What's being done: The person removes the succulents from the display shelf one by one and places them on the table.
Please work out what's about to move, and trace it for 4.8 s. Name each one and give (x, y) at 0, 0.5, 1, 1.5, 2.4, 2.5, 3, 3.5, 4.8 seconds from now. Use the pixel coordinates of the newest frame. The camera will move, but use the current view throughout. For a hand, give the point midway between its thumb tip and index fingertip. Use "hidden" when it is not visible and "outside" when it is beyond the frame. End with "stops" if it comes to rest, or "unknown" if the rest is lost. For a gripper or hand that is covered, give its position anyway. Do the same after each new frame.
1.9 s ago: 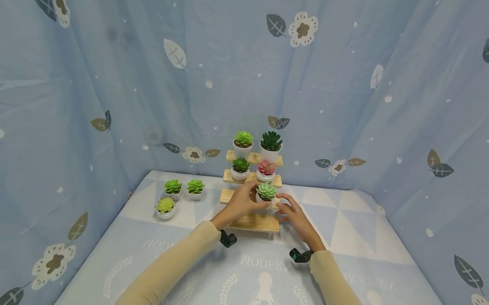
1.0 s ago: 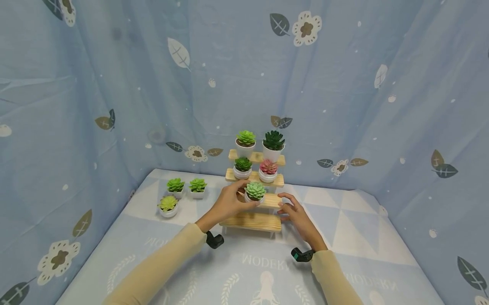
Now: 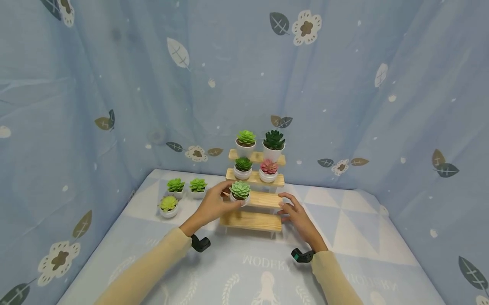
pale mint-green succulent in round white pot: (240, 193) (231, 194) (219, 195) (205, 196) (193, 199) (193, 199) (195, 200) (195, 203) (193, 204)
left hand: (240, 193) (229, 194) (216, 193) (202, 193) (191, 196) (191, 196) (191, 199) (193, 202) (208, 184)

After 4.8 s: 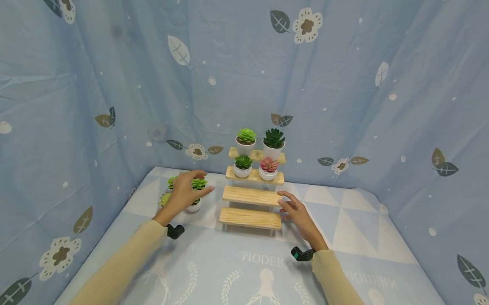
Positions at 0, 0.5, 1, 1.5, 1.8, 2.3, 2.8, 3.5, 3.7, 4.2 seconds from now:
dark green rosette succulent in low white pot: (243, 166) (243, 166) (243, 166) (243, 166) (243, 165) (243, 165) (242, 165) (238, 167) (236, 168) (228, 170)
left hand: (208, 182) (222, 177) (232, 171) (237, 169) (239, 166) (241, 164) (243, 167) (238, 166) (235, 167) (228, 169)

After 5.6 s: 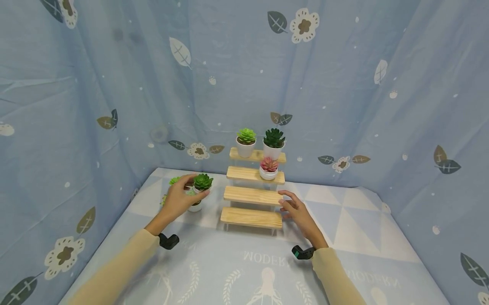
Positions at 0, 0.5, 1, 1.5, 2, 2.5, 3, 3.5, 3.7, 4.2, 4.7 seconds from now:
dark green rosette succulent in low white pot: (202, 185) (190, 192) (178, 199) (165, 204) (155, 213) (153, 218) (157, 219) stops
left hand: (202, 184) (189, 190) (176, 197) (163, 203) (154, 212) (152, 218) (155, 218) (158, 220) (159, 221) (157, 207) (175, 192)

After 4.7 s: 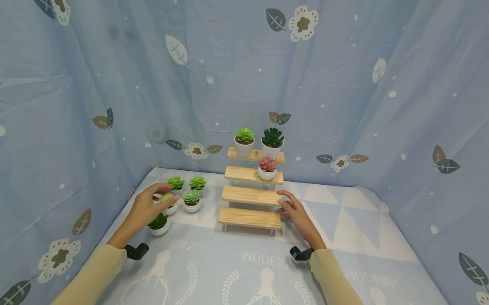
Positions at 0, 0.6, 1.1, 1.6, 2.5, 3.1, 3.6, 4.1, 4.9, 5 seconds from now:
left hand: (173, 193) (208, 185) (228, 178) (245, 174) (263, 170) (267, 168) (267, 168) (266, 168) (260, 167) (259, 167)

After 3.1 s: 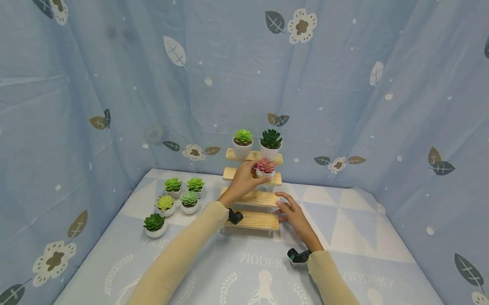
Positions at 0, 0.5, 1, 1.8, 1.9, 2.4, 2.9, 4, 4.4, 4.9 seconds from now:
pink succulent in white pot: (265, 169) (265, 168) (265, 170) (258, 169) (258, 169) (252, 170) (242, 172) (219, 186) (208, 192) (196, 199)
left hand: (266, 169) (265, 169) (264, 170) (259, 168) (258, 168) (253, 170) (244, 172) (219, 185) (209, 192) (197, 200)

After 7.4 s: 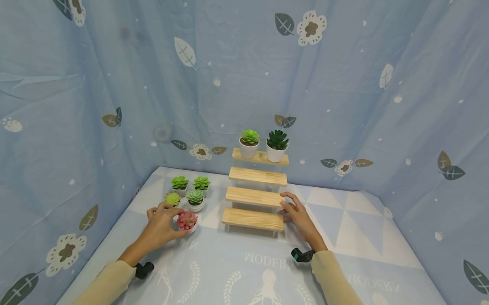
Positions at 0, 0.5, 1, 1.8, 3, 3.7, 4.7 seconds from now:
left hand: (185, 223) (185, 223) (186, 213) (208, 180) (237, 151) (245, 142) (246, 142)

